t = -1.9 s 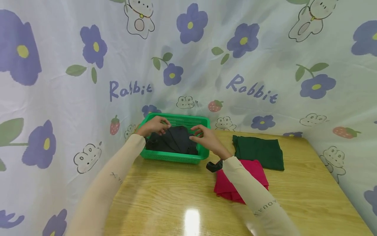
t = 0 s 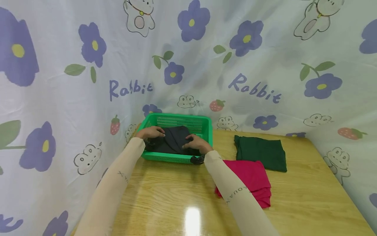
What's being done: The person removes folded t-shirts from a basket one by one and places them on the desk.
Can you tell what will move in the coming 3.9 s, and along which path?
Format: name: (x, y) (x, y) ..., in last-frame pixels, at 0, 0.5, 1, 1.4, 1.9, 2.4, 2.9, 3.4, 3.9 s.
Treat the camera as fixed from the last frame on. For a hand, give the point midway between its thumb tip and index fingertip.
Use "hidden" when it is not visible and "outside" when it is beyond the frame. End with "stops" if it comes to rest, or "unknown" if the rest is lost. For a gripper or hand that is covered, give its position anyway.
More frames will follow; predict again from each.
dark gray folded t-shirt: (174, 141) (174, 141) (175, 140) (174, 140) (176, 136) (182, 133) (190, 132) (199, 133) (213, 137)
left hand: (157, 135) (159, 136) (158, 139) (157, 137) (158, 131) (163, 128) (169, 126) (178, 126) (190, 131)
right hand: (178, 143) (176, 143) (176, 144) (177, 142) (180, 136) (187, 134) (197, 133) (209, 134) (224, 138)

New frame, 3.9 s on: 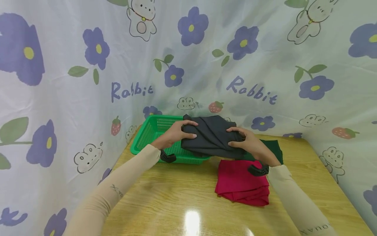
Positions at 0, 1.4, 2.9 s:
dark gray folded t-shirt: (212, 136) (255, 153) (297, 181)
left hand: (190, 131) (233, 148) (278, 179)
right hand: (223, 138) (268, 156) (308, 183)

